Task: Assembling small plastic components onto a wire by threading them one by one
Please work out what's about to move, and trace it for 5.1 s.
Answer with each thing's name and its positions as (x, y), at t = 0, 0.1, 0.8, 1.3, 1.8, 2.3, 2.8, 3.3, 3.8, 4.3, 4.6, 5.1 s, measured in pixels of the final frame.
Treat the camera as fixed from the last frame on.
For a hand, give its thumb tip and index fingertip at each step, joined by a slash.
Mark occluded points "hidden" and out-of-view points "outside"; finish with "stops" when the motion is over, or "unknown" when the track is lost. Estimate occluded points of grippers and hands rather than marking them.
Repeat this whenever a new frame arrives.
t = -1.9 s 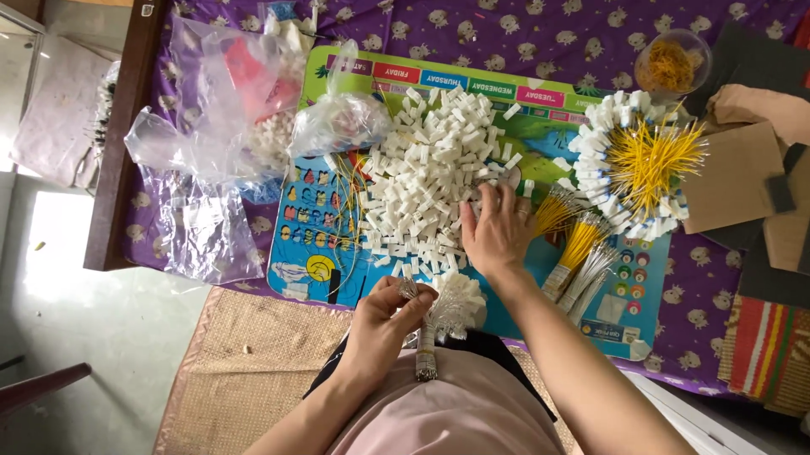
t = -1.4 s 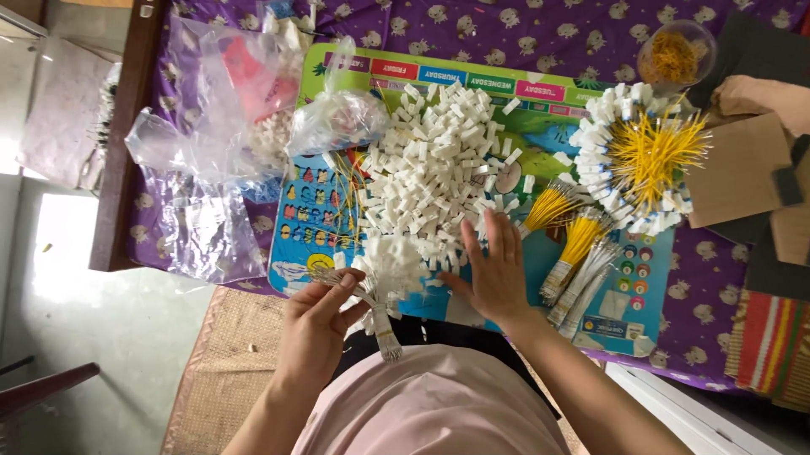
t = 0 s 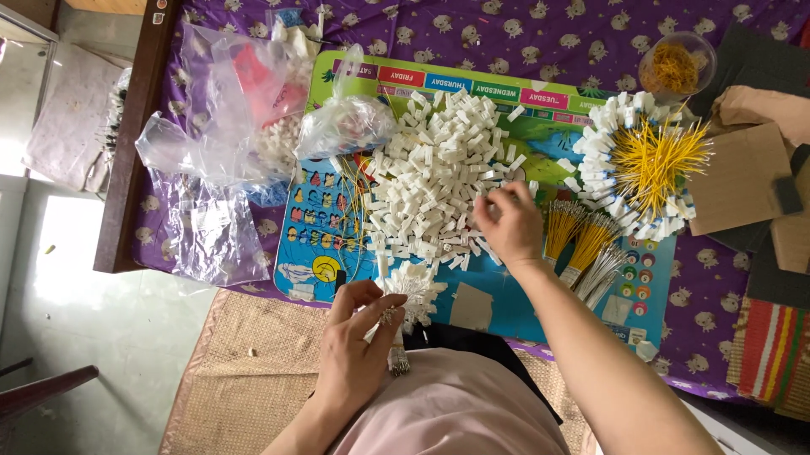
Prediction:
bundle of white wires with connectors: (402, 307) (407, 306) (423, 302) (420, 305) (424, 306) stops
handful of white plastic connectors: (497, 209) (521, 207) (510, 232) (494, 279) (480, 290) (479, 291) (474, 283) (474, 282) (489, 276) (485, 286) (482, 287) (476, 280)
left hand: (398, 314)/(404, 297) (399, 318)/(408, 297) (428, 283)/(427, 285) (438, 279)/(438, 279) (435, 281)/(435, 286) (429, 282)/(427, 294) (434, 283)/(432, 296) (434, 275)/(422, 297) (439, 284)/(436, 285) (434, 281)/(433, 285) (435, 283)/(425, 289) (436, 292)/(427, 296)
right hand: (476, 199)/(486, 202) (508, 181)/(506, 199) (503, 215)/(491, 196) (473, 259)/(464, 253) (463, 263)/(456, 266) (461, 265)/(452, 264) (454, 273)/(449, 272) (454, 266)/(453, 266) (461, 269)/(456, 259) (460, 263)/(462, 263) (453, 266)/(459, 273) (445, 265)/(456, 276)

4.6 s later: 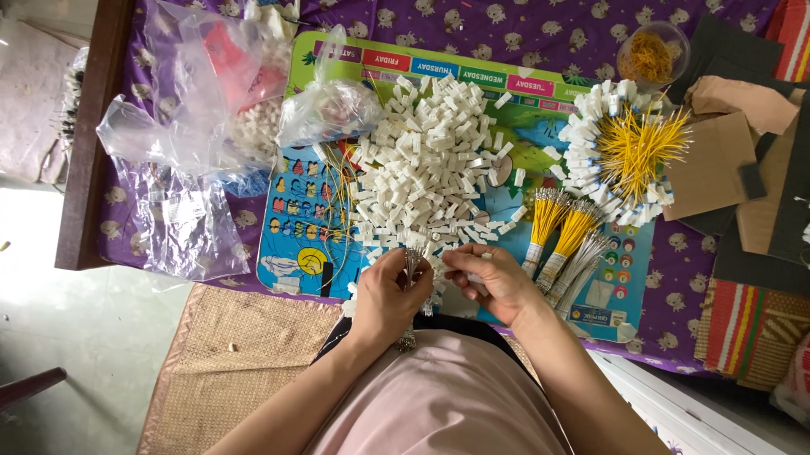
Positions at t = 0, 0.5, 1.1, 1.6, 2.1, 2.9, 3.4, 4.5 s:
handful of white plastic connectors: (473, 276) (468, 268) (498, 256) (485, 277) (485, 276) (496, 263) (486, 267) (469, 262)
left hand: (427, 273)/(417, 278) (428, 282)/(418, 285) (418, 259)/(429, 263) (424, 278)/(423, 280) (423, 274)/(419, 283) (422, 260)/(430, 265) (434, 273)/(426, 277) (433, 277)/(425, 284)
right hand: (444, 255)/(450, 262) (437, 254)/(447, 265) (486, 228)/(472, 232) (456, 266)/(450, 260) (454, 267)/(450, 261) (479, 242)/(465, 234) (457, 253)/(454, 246) (435, 273)/(438, 249)

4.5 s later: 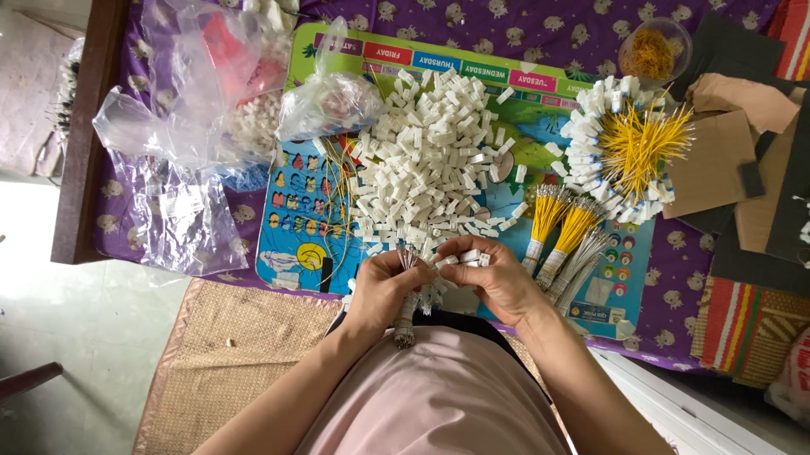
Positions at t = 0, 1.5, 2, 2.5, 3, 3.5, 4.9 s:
handful of white plastic connectors: (471, 259) (473, 271) (478, 276) (481, 278) (489, 271) (498, 264) (482, 263)
left hand: (435, 274)/(427, 281) (432, 272)/(428, 276) (429, 268)/(420, 273) (435, 271)/(424, 278) (435, 270)/(424, 275) (426, 269)/(427, 262) (429, 277)/(429, 279)
right hand: (437, 270)/(439, 246) (459, 252)/(446, 238) (464, 250)/(452, 254) (458, 252)/(452, 259) (445, 248)/(443, 263) (484, 247)/(473, 233) (450, 260)/(454, 232)

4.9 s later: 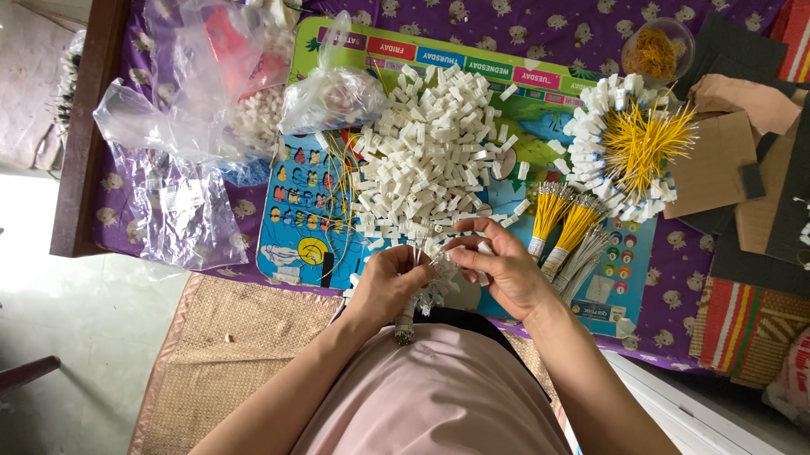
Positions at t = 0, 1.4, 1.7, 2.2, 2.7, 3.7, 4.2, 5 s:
handful of white plastic connectors: (483, 258) hidden (490, 266) (471, 258) (473, 258) (481, 257) (484, 257) (458, 255)
left hand: (431, 272)/(430, 274) (435, 261)/(434, 262) (427, 267)/(426, 265) (429, 267)/(430, 273) (432, 270)/(433, 276) (435, 267)/(433, 277) (429, 250)/(436, 252) (435, 268)/(430, 272)
right hand: (452, 255)/(456, 227) (453, 257)/(454, 242) (479, 252)/(469, 237) (462, 251)/(452, 242) (452, 263)/(443, 255) (451, 263)/(442, 258) (483, 232)/(469, 217) (456, 249)/(448, 243)

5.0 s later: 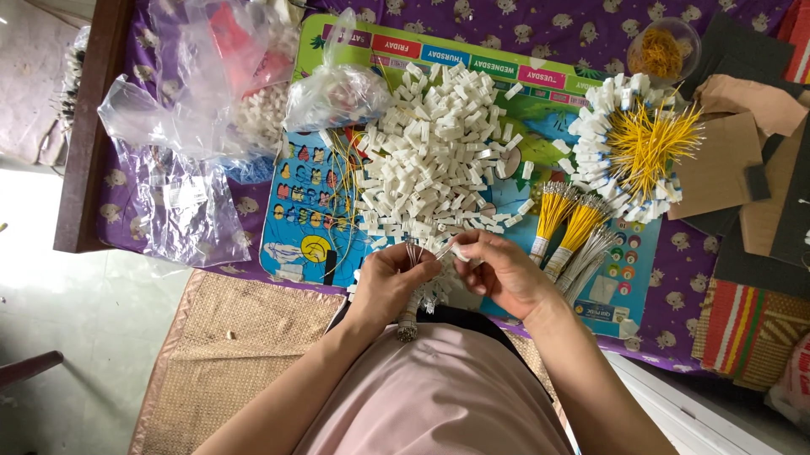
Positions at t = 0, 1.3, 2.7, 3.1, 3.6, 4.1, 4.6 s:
handful of white plastic connectors: (462, 254) (450, 251) (456, 267) (449, 272) hidden hidden hidden
handful of white plastic connectors: (494, 221) (494, 221) (494, 221) (494, 221) (494, 221) (512, 219) (464, 246)
left hand: (439, 267)/(433, 271) (441, 267)/(442, 269) (441, 272)/(441, 275) (442, 277)/(441, 280) (424, 263)/(430, 258) (428, 267)/(440, 257) (443, 257)/(451, 252)
right hand: (460, 248)/(452, 242) (453, 246)/(445, 258) (461, 256)/(452, 263) (451, 262)/(443, 271) (502, 241)/(498, 214) (516, 215)/(516, 204) (468, 247)/(458, 228)

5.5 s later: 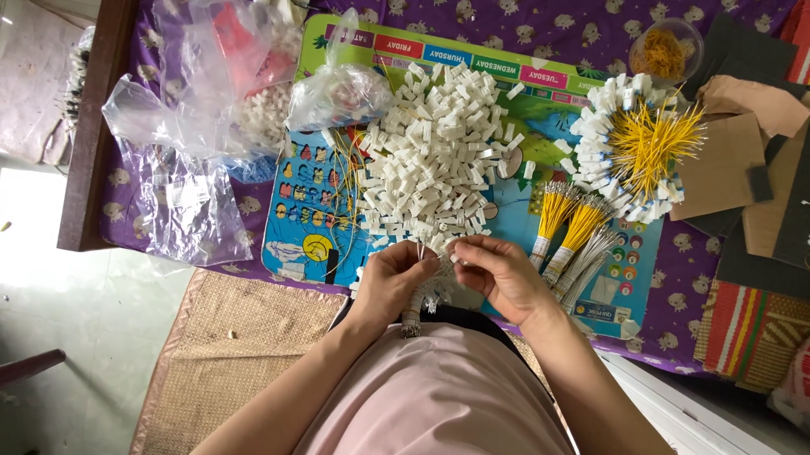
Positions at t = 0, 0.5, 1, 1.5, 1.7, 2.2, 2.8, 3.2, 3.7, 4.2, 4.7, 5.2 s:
handful of white plastic connectors: (458, 257) (459, 259) (450, 257) (442, 262) (442, 262) (484, 250) (473, 262) (469, 261) (457, 265) (452, 262) (451, 259) (455, 252)
left hand: (436, 264)/(434, 265) (434, 270)/(434, 275) (430, 272)/(433, 278) (434, 272)/(436, 280) (439, 273)/(440, 281) (426, 263)/(433, 250) (440, 275)/(438, 280) (437, 277)/(438, 281) (436, 277)/(439, 283) (437, 271)/(439, 279) (437, 268)/(438, 274) (433, 257)/(433, 270)
right hand: (458, 248)/(452, 245) (463, 248)/(457, 249) (448, 255)/(447, 252) (446, 260)/(441, 259) (445, 260)/(440, 258) (479, 252)/(472, 233) (470, 264)/(459, 248) (464, 269)/(464, 237) (450, 274)/(453, 243) (445, 269)/(445, 244) (443, 268)/(445, 245) (461, 245)/(465, 239)

